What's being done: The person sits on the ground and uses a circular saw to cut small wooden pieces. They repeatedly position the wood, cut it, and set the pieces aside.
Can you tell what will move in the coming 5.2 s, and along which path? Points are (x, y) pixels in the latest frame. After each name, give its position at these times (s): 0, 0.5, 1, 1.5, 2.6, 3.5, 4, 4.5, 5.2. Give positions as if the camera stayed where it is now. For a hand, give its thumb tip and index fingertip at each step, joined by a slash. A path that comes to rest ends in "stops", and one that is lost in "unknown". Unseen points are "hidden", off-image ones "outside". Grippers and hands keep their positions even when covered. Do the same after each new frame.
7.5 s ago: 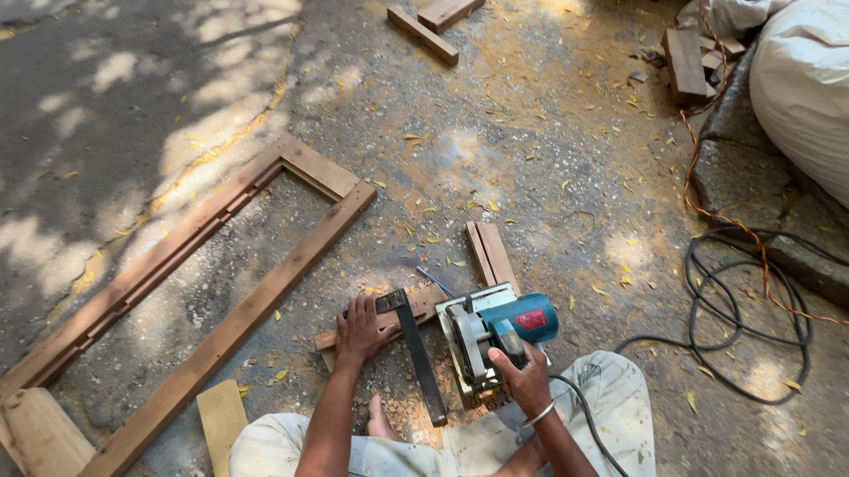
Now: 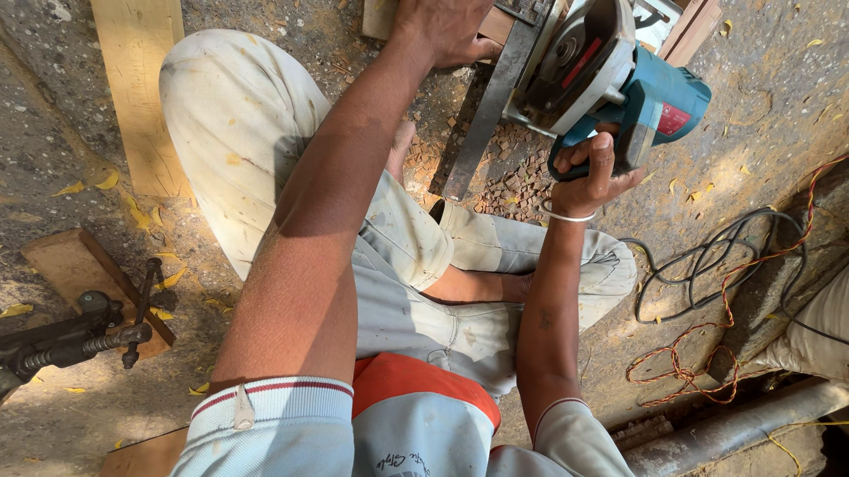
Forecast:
teal circular saw: (610, 80) (692, 81) (731, 200) (712, 216) stops
black metal try square: hidden hidden (470, 64) (480, 62) (387, 322) stops
short reddish wooden strip: hidden hidden outside (455, 1) (476, 9) (627, 318) (608, 266) (636, 264) (626, 250)
right hand: (605, 134)/(603, 126) (712, 118)/(683, 119) (743, 276)/(720, 271) (716, 280)/(696, 284) (728, 282)/(708, 284) (718, 272)/(696, 277) (720, 273)/(704, 276) (713, 272)/(693, 276) (721, 271)/(700, 277)

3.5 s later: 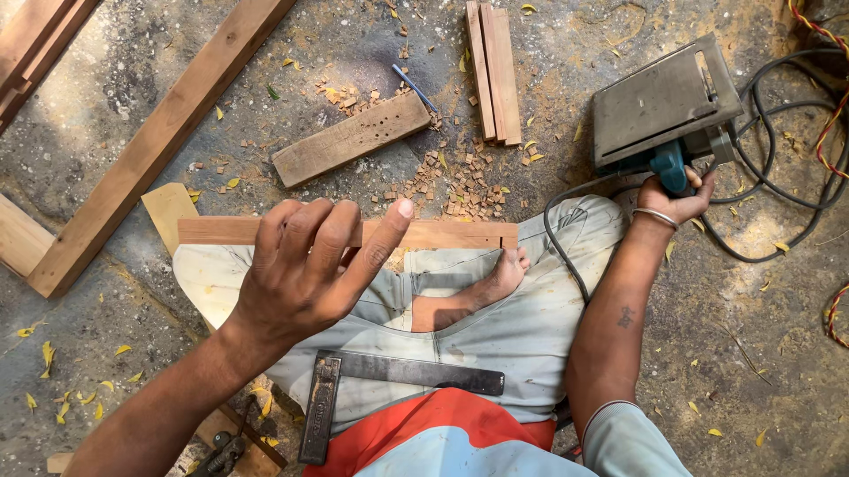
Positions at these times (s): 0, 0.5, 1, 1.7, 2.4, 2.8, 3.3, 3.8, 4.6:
teal circular saw: (666, 117) (668, 115) (669, 115) (669, 115) (669, 113) (669, 116) (665, 113) (657, 113) (611, 105)
black metal try square: (391, 370) (391, 370) (391, 370) (391, 370) (391, 370) (391, 370) (391, 370) (397, 366) (392, 147)
short reddish wooden strip: (348, 233) (363, 214) (409, 202) (410, 198) (354, 120) (355, 138) stops
left hand: (355, 227)/(406, 204) (367, 225)/(398, 183) (401, 224)/(408, 176) (399, 224)/(401, 176) (362, 124)/(346, 108) (360, 132)/(334, 113) (372, 144)/(358, 111) (330, 379)/(294, 384) (354, 106)/(342, 87)
right hand: (737, 158)/(715, 179) (739, 157)/(721, 172) (735, 161)/(715, 180) (738, 155)/(719, 175) (740, 154)/(721, 172) (744, 153)/(723, 174) (737, 156)/(718, 173) (737, 158)/(711, 169) (677, 128)/(648, 142)

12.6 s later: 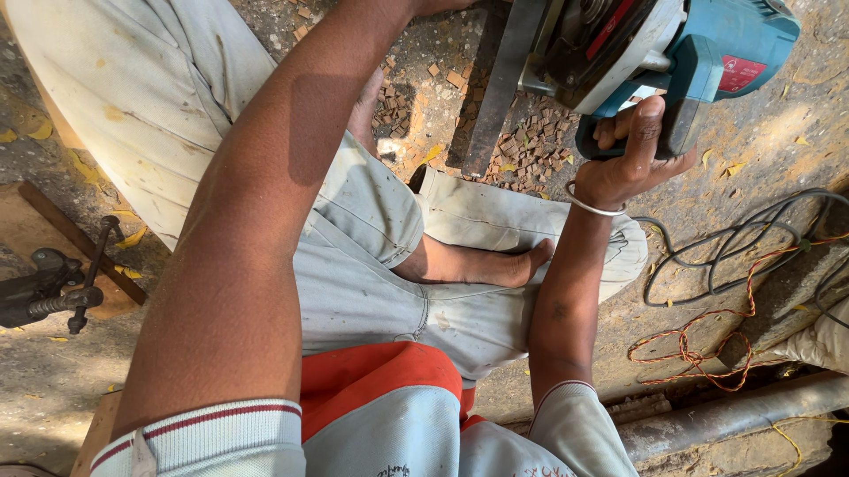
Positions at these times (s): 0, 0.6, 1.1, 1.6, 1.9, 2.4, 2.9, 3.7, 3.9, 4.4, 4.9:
teal circular saw: (657, 60) (694, 35) (780, 148) (756, 181) (767, 187) (763, 177) (775, 187) (790, 209) (794, 214) (776, 205) (746, 191)
black metal try square: hidden hidden (487, 12) outside outside outside stops
short light-brown wooden strip: hidden hidden (703, 21) (703, 21) (703, 21) (703, 21) (703, 21) outside (695, 4) outside outside
right hand: (655, 101)/(635, 128) (715, 34)/(687, 69) (783, 228)/(756, 217) (767, 252)/(736, 251) (775, 253)/(743, 253) (762, 240)/(739, 240) (773, 246)/(752, 246) (794, 263)/(780, 260) (802, 267)/(787, 265) (783, 256)/(761, 259) (757, 242)/(747, 238)

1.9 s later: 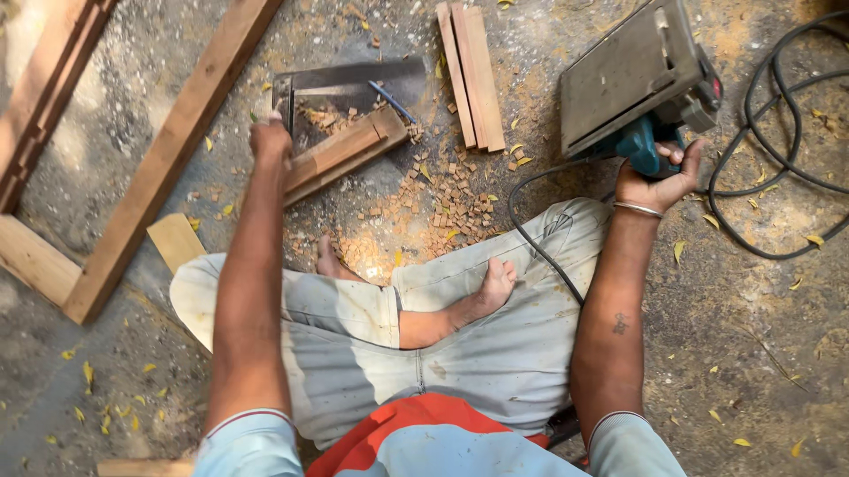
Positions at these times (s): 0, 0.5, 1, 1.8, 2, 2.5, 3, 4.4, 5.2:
black metal try square: (338, 77) (328, 43) (328, 43) (328, 43) (328, 43) (328, 43) (328, 43) (308, 29) (388, 155)
short reddish wooden strip: (329, 154) (332, 154) (231, 142) (223, 148) stops
short light-brown wooden strip: (456, 76) (456, 76) (456, 76) (449, 79) (450, 79) (437, 69) (333, 148) (331, 154) (335, 159)
left hand: (281, 89)/(281, 117) (354, 166)/(336, 133) (259, 138)/(235, 123) (452, 77)/(441, 68) (469, 74)/(440, 73) (451, 71)/(438, 71) (326, 138)/(324, 134) (280, 65)/(244, 69) (367, 148)/(337, 105)
right hand: (730, 119)/(698, 144) (718, 120)/(693, 137) (717, 117)/(693, 133) (726, 114)/(703, 125) (728, 111)/(708, 122) (719, 118)/(697, 137) (708, 126)/(690, 131) (715, 127)/(688, 143) (718, 136)/(674, 132)

